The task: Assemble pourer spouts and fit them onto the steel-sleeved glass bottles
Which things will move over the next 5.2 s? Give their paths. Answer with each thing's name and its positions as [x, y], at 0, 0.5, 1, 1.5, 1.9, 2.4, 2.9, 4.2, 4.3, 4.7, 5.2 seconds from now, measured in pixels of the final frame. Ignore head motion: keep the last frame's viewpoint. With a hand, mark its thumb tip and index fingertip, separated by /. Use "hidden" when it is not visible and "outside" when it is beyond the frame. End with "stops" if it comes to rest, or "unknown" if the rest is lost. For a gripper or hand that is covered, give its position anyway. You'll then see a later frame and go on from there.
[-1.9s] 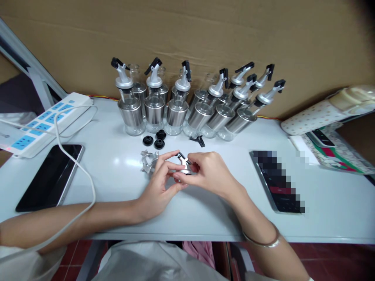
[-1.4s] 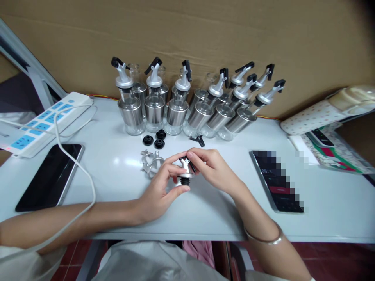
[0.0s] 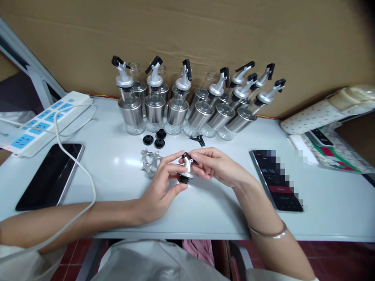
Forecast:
silver pourer spout with black lever and stopper: [186, 169] [189, 179] [189, 176] [188, 179] [186, 181] [186, 180] [185, 180] [182, 174] stops
left hand: [184, 185]/[188, 173] [183, 192]/[191, 183] [183, 192]/[189, 179] [186, 193]/[189, 186] [184, 194]/[188, 187] [183, 192]/[187, 187] [182, 192]/[185, 187] [182, 185]/[184, 181] [181, 186]/[183, 180] [182, 188]/[185, 183] [179, 185]/[186, 178]
right hand: [188, 154]/[190, 168] [202, 175]/[188, 178] [200, 170]/[182, 174] [202, 186]/[181, 177] [203, 187]/[181, 177] [202, 186]/[183, 176] [204, 185]/[185, 168] [198, 172]/[193, 166] [199, 172]/[193, 166] [201, 179]/[189, 169] [189, 180]/[183, 170]

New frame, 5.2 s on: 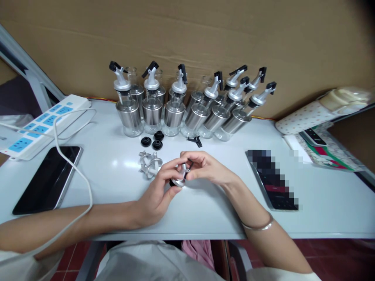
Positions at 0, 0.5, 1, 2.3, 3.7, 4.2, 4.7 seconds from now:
silver pourer spout with black lever and stopper: [180, 176] [202, 143] [225, 127] hidden [211, 140] [209, 147] [209, 151]
steel-sleeved glass bottle: [195, 100] [195, 100] [195, 100] hidden [185, 185] [187, 187] [187, 189]
left hand: [176, 186]/[183, 178] [194, 231]/[197, 230] [180, 221]/[167, 226] [184, 200]/[176, 192] [190, 211]/[188, 170] [191, 216]/[189, 169] [191, 219]/[189, 172]
right hand: [186, 180]/[180, 171] [209, 140]/[195, 140] [216, 124]/[225, 136] unknown

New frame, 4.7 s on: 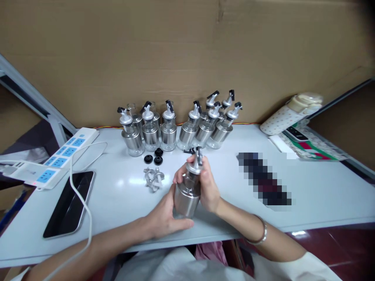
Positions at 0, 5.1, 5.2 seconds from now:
silver pourer spout with black lever and stopper: [196, 163] [190, 102] [190, 102]
steel-sleeved glass bottle: [187, 197] [185, 122] [185, 122]
right hand: [200, 173]/[189, 164] [190, 174]/[187, 180] [188, 176]/[185, 180]

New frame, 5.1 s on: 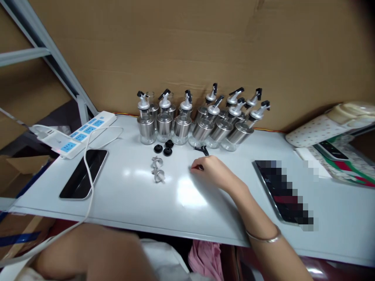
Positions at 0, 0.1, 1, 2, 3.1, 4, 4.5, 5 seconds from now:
silver pourer spout body: hidden hidden [193, 165] [193, 164] [185, 174] [184, 169] [178, 167] [179, 168]
black ribbed stopper: [158, 148] [158, 148] [172, 152] [158, 142] [158, 147] stops
right hand: [198, 170]/[194, 174] [196, 171]/[192, 175] [192, 154]/[192, 159] [190, 154]/[191, 161] [185, 159]/[186, 165] [186, 160]/[183, 154] [188, 160]/[183, 156] [187, 162]/[180, 155]

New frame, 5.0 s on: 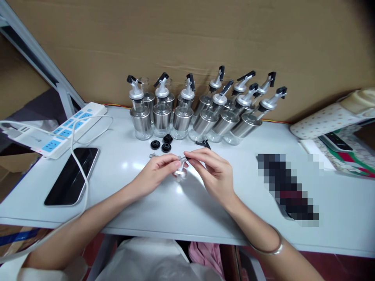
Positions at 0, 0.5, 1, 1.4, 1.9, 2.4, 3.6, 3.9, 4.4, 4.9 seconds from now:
silver pourer spout body: [180, 169] [180, 169] [180, 170] [185, 162] [189, 159] [201, 153] [190, 153] stops
black ribbed stopper: [155, 144] [155, 144] [155, 144] [154, 144] [153, 143] [180, 164] [177, 153] [177, 152] [178, 152] [182, 155]
small black spout tip: [186, 158] [187, 157] [186, 158] [192, 150] hidden hidden hidden hidden hidden hidden
left hand: [183, 162]/[181, 172] [182, 162]/[179, 175] [183, 163]/[183, 177] [164, 148]/[166, 151] [155, 146]/[155, 142] [182, 173]/[174, 165] [171, 158]/[173, 149] [172, 159]/[175, 149] [173, 158]/[176, 149] [175, 160]/[179, 155]
right hand: [190, 161]/[181, 155] [178, 177]/[188, 162] [179, 178]/[190, 168] [182, 171]/[197, 160] [185, 167]/[197, 153] [194, 159]/[213, 164] [202, 160]/[196, 161] [202, 157]/[199, 149] [198, 160]/[189, 146] [195, 155]/[188, 145]

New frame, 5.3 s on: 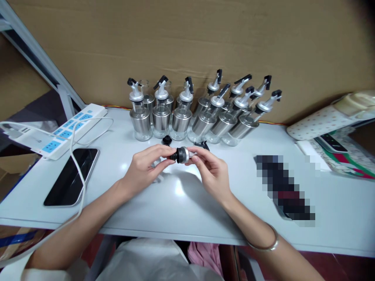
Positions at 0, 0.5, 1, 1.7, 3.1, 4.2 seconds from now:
silver pourer spout body: [185, 155] [185, 156] [184, 158] [183, 162] [182, 173] [183, 176]
black ribbed stopper: [177, 155] [177, 157] [177, 158] [177, 162] [182, 163] [183, 167]
small black spout tip: hidden hidden hidden hidden [182, 185] [185, 193]
left hand: [174, 161]/[175, 156] [175, 162]/[177, 158] [175, 163]/[175, 160] [179, 168]/[178, 161] [180, 175]/[185, 157] [180, 178]/[186, 165]
right hand: [192, 157]/[185, 151] [193, 158]/[185, 154] [188, 159]/[181, 155] [186, 162]/[175, 158] [184, 176]/[185, 161] [184, 179]/[183, 167]

